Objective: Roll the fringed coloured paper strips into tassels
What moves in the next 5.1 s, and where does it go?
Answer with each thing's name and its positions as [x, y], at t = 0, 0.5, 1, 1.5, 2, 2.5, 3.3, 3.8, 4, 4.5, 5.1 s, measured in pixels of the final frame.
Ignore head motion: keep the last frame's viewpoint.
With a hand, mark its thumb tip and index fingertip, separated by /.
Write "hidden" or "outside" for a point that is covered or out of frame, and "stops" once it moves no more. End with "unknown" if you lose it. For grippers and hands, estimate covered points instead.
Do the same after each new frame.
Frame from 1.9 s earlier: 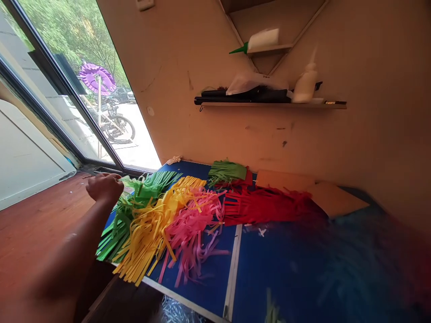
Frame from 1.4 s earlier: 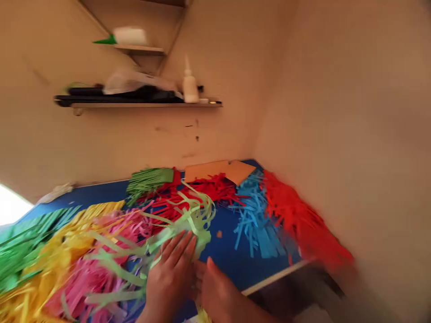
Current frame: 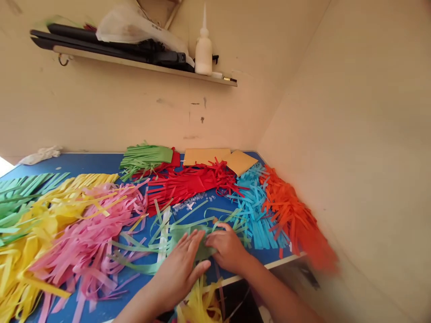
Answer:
light green fringed paper: [189, 239] [194, 237] [194, 234] [195, 233] [196, 233] [196, 231] [196, 228] [197, 225] [196, 226] [195, 226] [195, 233]
left hand: [200, 263]/[203, 234] [188, 255]/[196, 240] [186, 244]/[185, 244] [183, 229]/[178, 235] [184, 229]/[186, 225] [184, 240]/[190, 237] [186, 227]/[183, 234] [187, 223]/[181, 229] [184, 226]/[189, 227] [190, 226]/[190, 229] [179, 240]/[177, 241]
right hand: [213, 250]/[204, 248] [219, 248]/[209, 245] [205, 238]/[206, 242] [208, 228]/[210, 231] [209, 225]/[209, 221] [208, 242]/[202, 236] [206, 224]/[211, 228] [209, 222]/[213, 221] [204, 226]/[206, 225] [198, 229]/[200, 223] [211, 231]/[213, 230]

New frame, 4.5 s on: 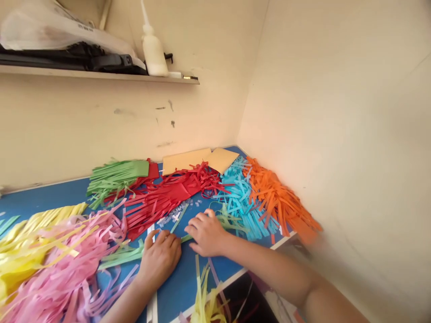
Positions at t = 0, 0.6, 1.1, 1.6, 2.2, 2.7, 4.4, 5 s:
light green fringed paper: [185, 239] [186, 246] [187, 245] [187, 241] [186, 246] [188, 247] outside outside
left hand: [178, 241]/[179, 244] [169, 259]/[168, 259] [170, 251]/[166, 259] [181, 248]/[181, 249] [168, 258]/[176, 253] [172, 259]/[173, 260] unknown
right hand: [187, 241]/[189, 234] [203, 238]/[205, 237] [203, 235]/[206, 234] [196, 235]/[199, 238] [197, 239]/[200, 241] [203, 237]/[204, 238] outside [149, 273]/[152, 269]

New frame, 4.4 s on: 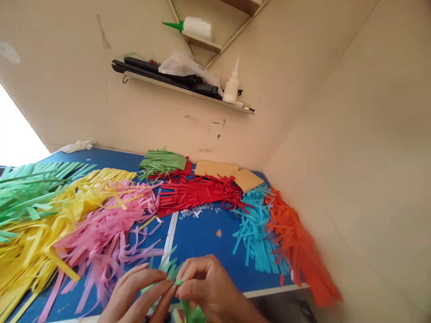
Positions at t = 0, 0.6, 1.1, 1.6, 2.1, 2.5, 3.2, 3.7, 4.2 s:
light green fringed paper: [178, 285] [174, 288] [171, 289] [192, 293] [200, 290] [198, 289] [199, 283] [213, 292] [216, 305]
right hand: [177, 295]/[183, 293] [180, 245]/[181, 243] [193, 230]/[190, 231] [206, 260]/[203, 262] [213, 262]/[208, 265] [211, 267]/[208, 267] [214, 274]/[212, 280] [226, 274]/[222, 282] [234, 276]/[228, 285]

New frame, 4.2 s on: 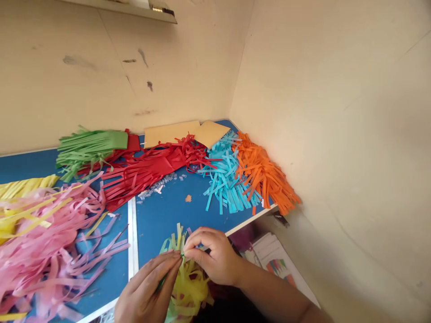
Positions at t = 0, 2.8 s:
light green fringed paper: [170, 285] [195, 307]
left hand: [176, 268]/[179, 260] [200, 285]/[195, 274]
right hand: [184, 251]/[185, 257] [250, 253]/[244, 256]

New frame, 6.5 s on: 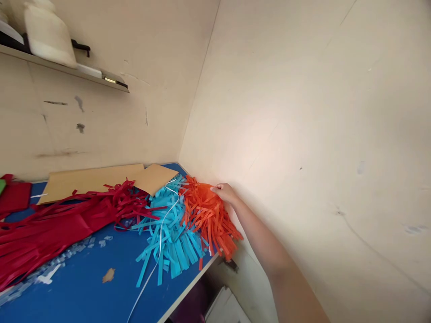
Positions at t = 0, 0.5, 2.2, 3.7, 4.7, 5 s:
orange fringed paper: [207, 203] [210, 216] hidden outside outside outside
right hand: [210, 189]/[213, 193] [207, 200]/[212, 202] unknown

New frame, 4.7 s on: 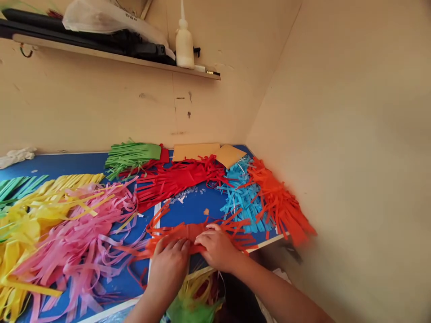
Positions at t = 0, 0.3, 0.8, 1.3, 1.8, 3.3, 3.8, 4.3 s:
orange fringed paper: [187, 236] [181, 238] [188, 232] [187, 233] [190, 228] stops
left hand: [182, 249]/[190, 241] [118, 262]/[130, 249] [187, 243]/[182, 243] [178, 225]/[174, 234] [178, 226]/[182, 228] [178, 224]/[169, 234] [181, 229]/[183, 225] [173, 230]/[174, 234]
right hand: [195, 253]/[188, 250] [198, 241]/[195, 244] [197, 236]/[198, 237] [197, 228]/[200, 229] [199, 221]/[197, 220] [202, 220]/[207, 223] [196, 222]/[199, 229] [201, 222]/[203, 225]

